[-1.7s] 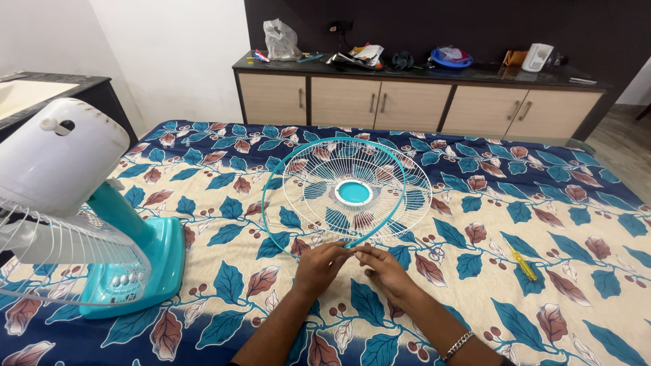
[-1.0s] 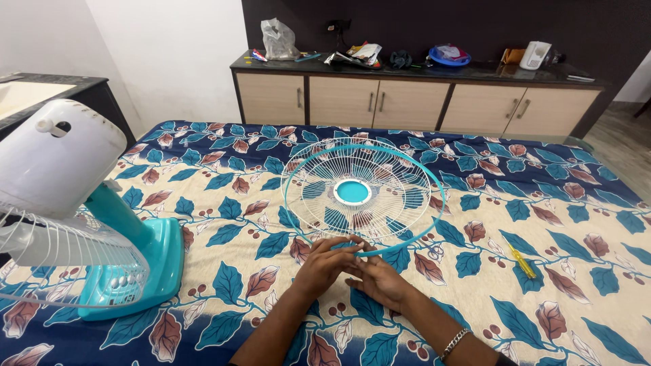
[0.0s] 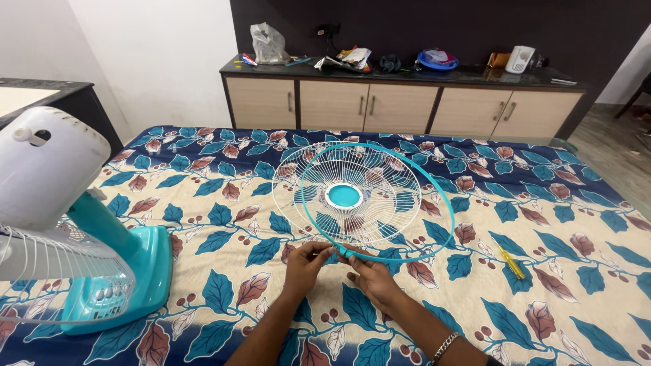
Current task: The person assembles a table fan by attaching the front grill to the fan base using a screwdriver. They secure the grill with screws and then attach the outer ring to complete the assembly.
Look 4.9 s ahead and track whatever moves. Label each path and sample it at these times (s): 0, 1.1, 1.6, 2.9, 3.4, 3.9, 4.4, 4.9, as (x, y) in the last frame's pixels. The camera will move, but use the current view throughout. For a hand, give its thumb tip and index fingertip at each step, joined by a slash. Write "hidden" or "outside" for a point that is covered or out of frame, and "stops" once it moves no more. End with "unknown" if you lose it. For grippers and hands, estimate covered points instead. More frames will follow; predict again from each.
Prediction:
left hand: (330, 251)/(331, 247) (332, 254)/(333, 251) (332, 256)/(333, 249) (329, 254)/(323, 241) (329, 253)/(322, 240) (331, 256)/(321, 247) (330, 255)/(319, 242) (331, 258)/(322, 231)

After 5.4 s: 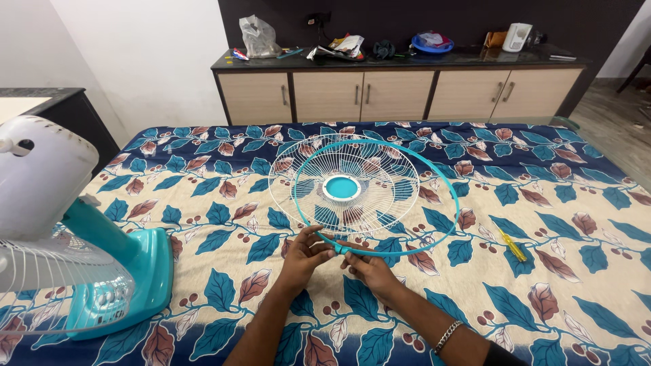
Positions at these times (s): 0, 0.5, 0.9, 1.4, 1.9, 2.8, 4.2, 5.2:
teal plastic fan ring: (376, 197) (376, 197) (375, 197) (375, 197) (373, 196) (372, 197) (346, 190) (341, 213)
white wire fan grill: (342, 187) (342, 187) (342, 187) (342, 187) (342, 187) (342, 187) (342, 187) (339, 206)
left hand: (330, 255)/(324, 229) (329, 253)/(324, 231) (330, 251)/(325, 232) (331, 254)/(325, 233) (331, 254)/(324, 234) (324, 244)/(317, 237) (282, 229)/(279, 225) (280, 239)/(268, 226)
right hand: (347, 254)/(338, 245) (348, 255)/(338, 245) (349, 254)/(338, 246) (348, 254)/(338, 245) (348, 253)/(338, 245) (349, 255)/(343, 251) (413, 223)/(412, 212) (420, 209)/(419, 201)

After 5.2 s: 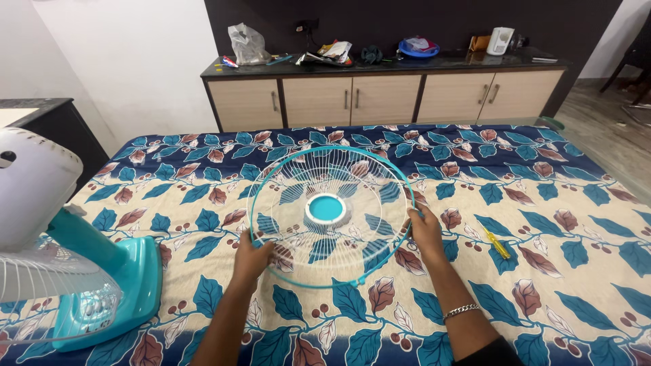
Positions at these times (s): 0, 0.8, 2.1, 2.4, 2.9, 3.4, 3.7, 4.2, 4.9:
teal plastic fan ring: (332, 216) (349, 191) (345, 186) (351, 188) (338, 165) (332, 150) (365, 163) (363, 169) (350, 191)
white wire fan grill: (327, 208) (312, 201) stops
yellow screwdriver: (496, 243) (496, 243) (357, 271) (362, 239) (365, 250) (358, 254) (356, 256) (356, 255) (357, 247)
left hand: (272, 243)/(260, 231) (314, 251)/(312, 227) (336, 230)/(334, 213) (328, 238)/(330, 223) (322, 252)/(318, 241) (318, 252)/(315, 246) (318, 253)/(322, 243) stops
right hand: (409, 210)/(408, 203) (414, 215)/(418, 203) (367, 273)/(358, 279) (367, 244)/(362, 247) (356, 255)/(356, 247) (356, 260)/(355, 248) (354, 263)/(354, 251) (353, 261)/(357, 252) (360, 252)/(362, 240)

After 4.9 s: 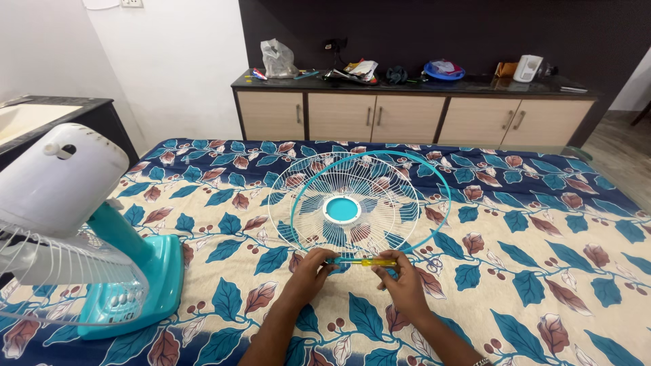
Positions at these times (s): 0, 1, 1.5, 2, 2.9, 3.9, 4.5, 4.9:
teal plastic fan ring: (370, 206) (354, 208) (355, 208) (355, 209) (356, 210) (358, 210) (352, 213) (358, 218)
yellow screwdriver: (374, 262) (363, 273) (368, 271) (370, 276) (373, 277) (374, 271) (437, 264) (473, 260)
left hand: (335, 267)/(337, 257) (338, 272)/(341, 259) (337, 270)/(339, 256) (337, 271)/(339, 258) (339, 273)/(341, 260) (342, 273)/(343, 260) (350, 280)/(351, 266) (339, 260)/(328, 250)
right hand: (375, 268)/(379, 256) (374, 274)/(372, 279) (373, 280)/(378, 271) (369, 282)/(373, 272) (368, 281)/(371, 276) (373, 280)/(372, 268) (451, 259)/(458, 245) (416, 260)/(428, 240)

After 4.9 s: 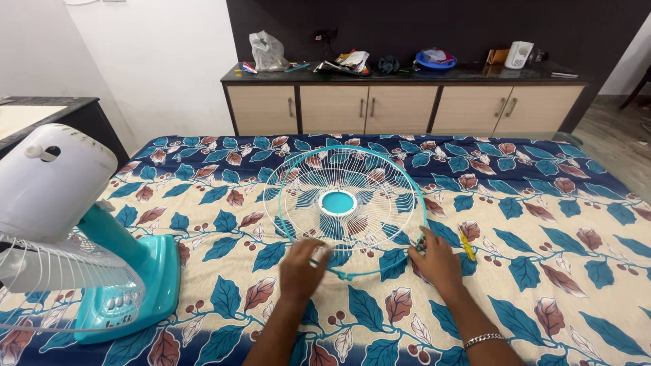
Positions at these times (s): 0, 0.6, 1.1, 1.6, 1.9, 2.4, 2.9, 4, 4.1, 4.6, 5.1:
teal plastic fan ring: (352, 210) (354, 219) (346, 223) (341, 217) (343, 227) (343, 224) (344, 227) stops
white wire fan grill: (338, 202) (338, 202) (338, 202) (341, 219) (341, 228) (343, 235) stops
left hand: (334, 253)/(323, 244) (291, 239)/(266, 221) (272, 245)/(259, 235) (265, 227)/(254, 217) (266, 238)/(258, 230) (260, 232)/(256, 225) (259, 233)/(253, 225) (260, 241)/(253, 231) stops
right hand: (411, 250)/(423, 230) (428, 234)/(441, 222) (428, 229)/(432, 215) (423, 213)/(425, 204) (423, 219)/(425, 210) (427, 219)/(432, 211) (430, 222)/(432, 217) (435, 227)/(435, 220) stops

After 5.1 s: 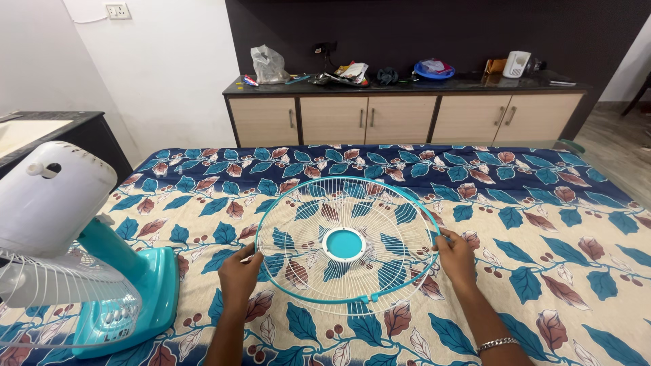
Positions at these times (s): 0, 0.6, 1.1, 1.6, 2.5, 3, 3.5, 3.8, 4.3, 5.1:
white wire fan grill: (344, 244) (344, 244) (344, 244) (344, 243) (345, 233) stops
left hand: (259, 253)/(253, 244) (267, 261)/(258, 252) (293, 288)/(305, 282) (352, 328)/(350, 314) (336, 296)/(337, 293) (333, 298)/(334, 292) (334, 296)/(338, 292) (334, 297)/(339, 293) stops
right hand: (438, 237)/(439, 230) (432, 246)/(436, 234) (429, 247)/(434, 236) (430, 249)/(433, 236) (403, 285)/(408, 271) (405, 290)/(402, 283) (387, 304)/(383, 290) (383, 296)/(382, 290) (385, 298)/(382, 291) (378, 307)/(372, 294)

